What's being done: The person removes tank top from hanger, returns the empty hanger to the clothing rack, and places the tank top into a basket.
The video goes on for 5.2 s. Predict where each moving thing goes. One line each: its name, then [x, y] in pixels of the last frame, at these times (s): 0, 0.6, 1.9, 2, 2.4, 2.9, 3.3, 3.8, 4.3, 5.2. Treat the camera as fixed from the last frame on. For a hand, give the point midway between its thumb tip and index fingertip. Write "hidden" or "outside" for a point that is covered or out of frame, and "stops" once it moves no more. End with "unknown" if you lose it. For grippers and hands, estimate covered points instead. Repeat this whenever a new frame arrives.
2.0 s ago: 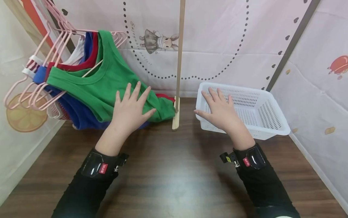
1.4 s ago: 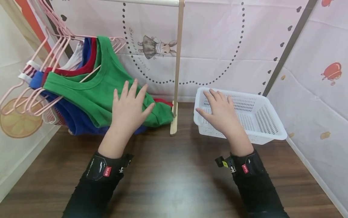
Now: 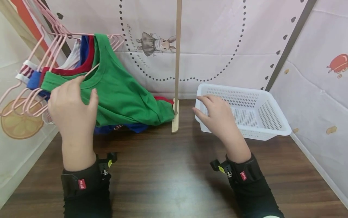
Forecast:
green tank top: [113, 90] [113, 90] [116, 94] [117, 94] [122, 94] [124, 93] [125, 93] [125, 94] [129, 100] [151, 122]
pink plastic hanger: [71, 59] [71, 59] [80, 58] [83, 56] [90, 54] [91, 53] [89, 53] [87, 54] [99, 58] [153, 80]
left hand: [82, 81] [50, 81] [57, 91] [60, 90] [68, 90] [65, 90] [59, 90] [53, 94] [59, 95] [94, 103]
right hand: [188, 104] [185, 106] [183, 109] [183, 108] [184, 108] [187, 104] [190, 103] [192, 101] [198, 95] [205, 88]

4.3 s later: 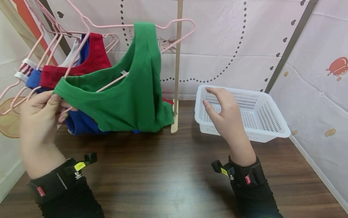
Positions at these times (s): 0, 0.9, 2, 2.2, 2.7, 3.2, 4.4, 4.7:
green tank top: [129, 97] [152, 119] [159, 129] [161, 130] [161, 130] [161, 131] [159, 125] [159, 126]
pink plastic hanger: [99, 56] [153, 79] [182, 100] [184, 100] [184, 101] [183, 102] [195, 96] [193, 97]
left hand: [58, 92] [93, 101] [111, 108] [116, 107] [117, 101] [124, 105] [105, 97] [107, 100]
right hand: [198, 95] [205, 88] [195, 98] [195, 98] [196, 100] [196, 100] [203, 96] [201, 97]

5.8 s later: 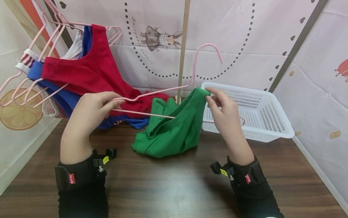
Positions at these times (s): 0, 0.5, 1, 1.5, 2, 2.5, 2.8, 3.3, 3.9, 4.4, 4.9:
green tank top: [172, 130] [172, 130] [172, 132] [172, 132] [172, 133] [172, 134] [172, 136] stops
pink plastic hanger: [190, 99] [187, 98] [170, 90] [156, 86] [143, 84] [136, 83] [135, 83] [119, 68] [96, 53] [107, 40] [121, 30]
left hand: [117, 100] [103, 97] [85, 93] [70, 89] [56, 93] [48, 94] [45, 93] [34, 94] [11, 91] [30, 84] [63, 81]
right hand: [199, 94] [198, 97] [200, 98] [200, 100] [201, 101] [202, 102] [201, 106] [192, 112] [193, 108] stops

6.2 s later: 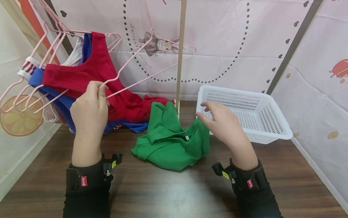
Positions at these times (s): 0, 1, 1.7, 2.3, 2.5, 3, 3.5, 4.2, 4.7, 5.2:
green tank top: [171, 140] [171, 140] [171, 140] [171, 140] [166, 139] [166, 139] [165, 138] [171, 135] [180, 129] [196, 114]
left hand: [97, 86] [103, 83] [126, 97] [137, 117] [139, 120] [145, 129] [143, 133] [144, 133] [145, 128] [152, 118]
right hand: [191, 110] [194, 105] [191, 116] [176, 135] [169, 139] [163, 148] [170, 144] [176, 131] [186, 116] [202, 96]

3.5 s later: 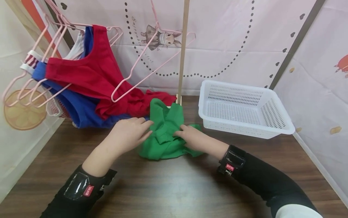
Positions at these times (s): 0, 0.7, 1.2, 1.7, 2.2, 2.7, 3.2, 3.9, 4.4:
green tank top: [167, 133] [174, 130] [183, 124] [200, 109] [223, 87] [238, 75] [228, 88] [223, 95] [218, 100]
left hand: [145, 129] [147, 128] [147, 123] [154, 113] [163, 107] [170, 102] [174, 105] [173, 108] [173, 109]
right hand: [172, 139] [178, 126] [188, 112] [205, 91] [235, 70] [254, 61] [237, 73] [232, 86] [226, 93]

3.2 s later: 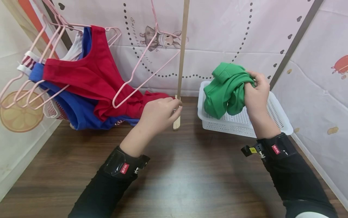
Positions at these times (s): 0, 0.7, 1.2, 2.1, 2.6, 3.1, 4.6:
green tank top: [228, 89] [223, 96] [218, 102] [212, 105] [209, 107] stops
left hand: [174, 107] [173, 109] [173, 110] [172, 111] [173, 112] [172, 112] [82, 73]
right hand: [237, 74] [231, 87] [225, 94] [205, 106] [206, 107] [198, 99] [188, 101]

